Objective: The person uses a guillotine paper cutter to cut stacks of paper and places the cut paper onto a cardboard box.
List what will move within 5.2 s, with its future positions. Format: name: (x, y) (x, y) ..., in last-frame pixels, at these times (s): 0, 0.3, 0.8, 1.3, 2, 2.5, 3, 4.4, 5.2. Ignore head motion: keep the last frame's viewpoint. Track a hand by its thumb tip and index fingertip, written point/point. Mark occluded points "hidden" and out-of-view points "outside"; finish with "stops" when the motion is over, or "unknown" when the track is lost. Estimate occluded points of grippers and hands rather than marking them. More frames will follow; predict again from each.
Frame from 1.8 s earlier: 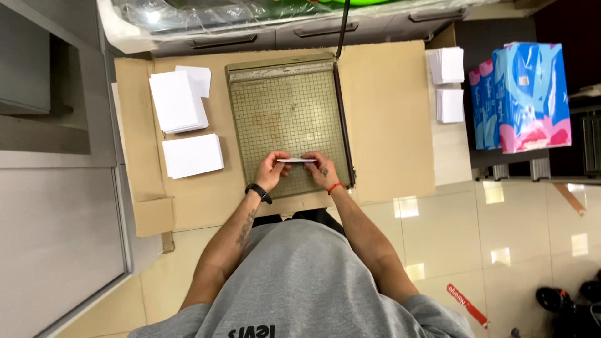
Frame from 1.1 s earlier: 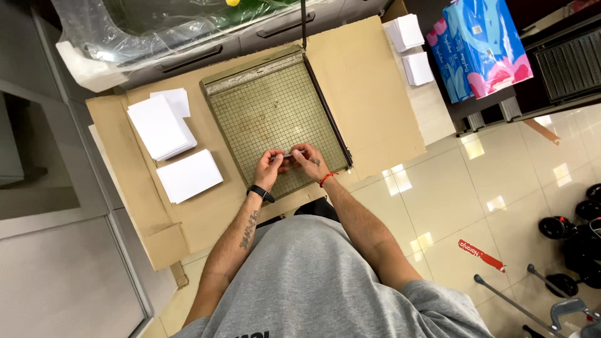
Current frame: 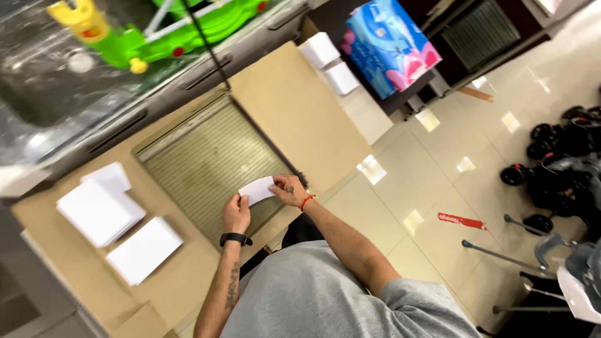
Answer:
small stack of white paper slips: (257, 191) (304, 156) (348, 93) (344, 91) (340, 73) stops
thin stack of white paper sheets: (144, 251) (144, 251) (144, 251) (144, 251) (144, 251) (144, 251) (144, 251) (148, 233) (147, 231)
left hand: (246, 193)/(246, 197) (289, 159)/(286, 160) (333, 92)/(334, 88) (332, 87)/(334, 86) (334, 178)/(333, 177) (261, 232)/(256, 224) (205, 271)/(199, 264) (197, 277)/(193, 270) (196, 280)/(192, 273)
right hand: (268, 187)/(272, 187) (309, 159)/(310, 158) (347, 106)/(347, 112) (339, 106)/(343, 113) (330, 142)/(347, 153) (240, 211)/(251, 216) (177, 248)/(158, 234) (173, 246)/(153, 225) (172, 243)/(153, 224)

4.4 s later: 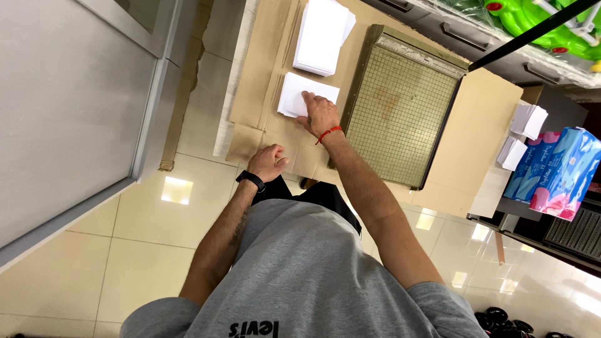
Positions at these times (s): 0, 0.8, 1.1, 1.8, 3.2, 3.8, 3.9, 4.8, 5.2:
thin stack of white paper sheets: (307, 98) (308, 96) (307, 95) (360, 127) (391, 149) (413, 150) (417, 152) (447, 102) (443, 101)
left hand: (287, 160)/(283, 151) (284, 162)/(281, 152) (284, 161)/(280, 152) (324, 130)/(315, 98) (371, 153)/(360, 156) (396, 150)/(383, 151) (402, 151)/(391, 154) (422, 110)/(430, 93) (425, 108)/(431, 91)
right hand: (297, 122)/(304, 93) (298, 119)/(305, 92) (299, 118)/(308, 89) (365, 132)/(361, 130) (385, 154)/(387, 155) (424, 167)/(420, 166) (421, 162)/(416, 160) (443, 115)/(444, 114) (428, 117)/(432, 118)

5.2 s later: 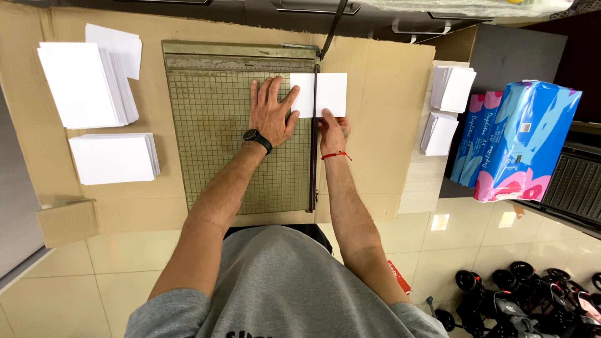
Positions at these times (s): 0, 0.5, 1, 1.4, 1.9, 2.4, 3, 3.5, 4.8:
black guillotine blade arm: (333, 26) (333, 26) (333, 26) (333, 26) (333, 26) (333, 26) outside (327, 162) (314, 132)
left hand: (297, 109)/(298, 87) (300, 109)/(300, 86) (303, 109)/(303, 87) (302, 109)/(302, 85) (297, 106)/(299, 81) (305, 99)/(306, 76) (307, 92)/(310, 69) (309, 105)/(309, 76) (309, 107)/(311, 80)
right hand: (324, 109)/(331, 109) (325, 109)/(333, 109) (323, 106)/(330, 106) (320, 105)/(327, 103) (332, 113)/(340, 109) (415, 44)/(427, 25) outside (313, 254)/(333, 241) (314, 228)/(324, 208)

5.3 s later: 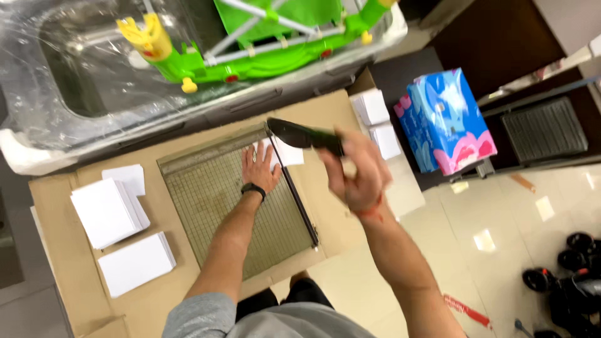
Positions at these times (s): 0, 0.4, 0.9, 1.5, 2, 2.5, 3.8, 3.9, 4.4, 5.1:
thin stack of white paper sheets: (283, 153) (277, 148) (275, 153) (291, 154) (295, 153) (346, 232) (253, 244) (251, 251) (236, 248) (236, 246)
black guillotine blade arm: (310, 138) (257, 24) (260, 102) stops
left hand: (279, 163)/(271, 145) (277, 158)/(267, 139) (261, 165)/(262, 147) (277, 174)/(269, 156) (291, 166)/(289, 143) (332, 239)/(338, 223) (250, 247)/(245, 242) (245, 249)/(240, 243) (228, 246)/(232, 240) (232, 240)/(237, 233)
right hand: (318, 157)/(347, 152) outside (280, 51)/(289, 21) (302, 156)/(303, 157) (337, 227)/(341, 229) (349, 246)/(348, 248) (266, 239)/(266, 237) (263, 238)/(261, 233) (249, 237)/(251, 220) (250, 237)/(249, 225)

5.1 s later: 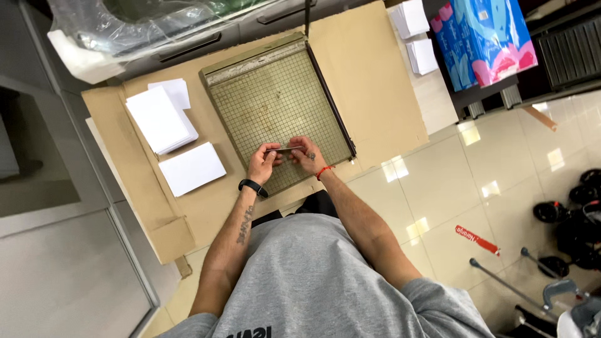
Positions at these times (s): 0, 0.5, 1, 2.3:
thin stack of white paper sheets: (285, 148) (295, 149) (400, 100) (432, 61)
left hand: (275, 150)/(280, 143) (285, 150)/(282, 149) (298, 154)/(296, 152) (317, 173)/(314, 176)
right hand: (291, 151)/(289, 139) (299, 149)/(306, 147) (392, 115)/(392, 118) (360, 159)/(358, 160)

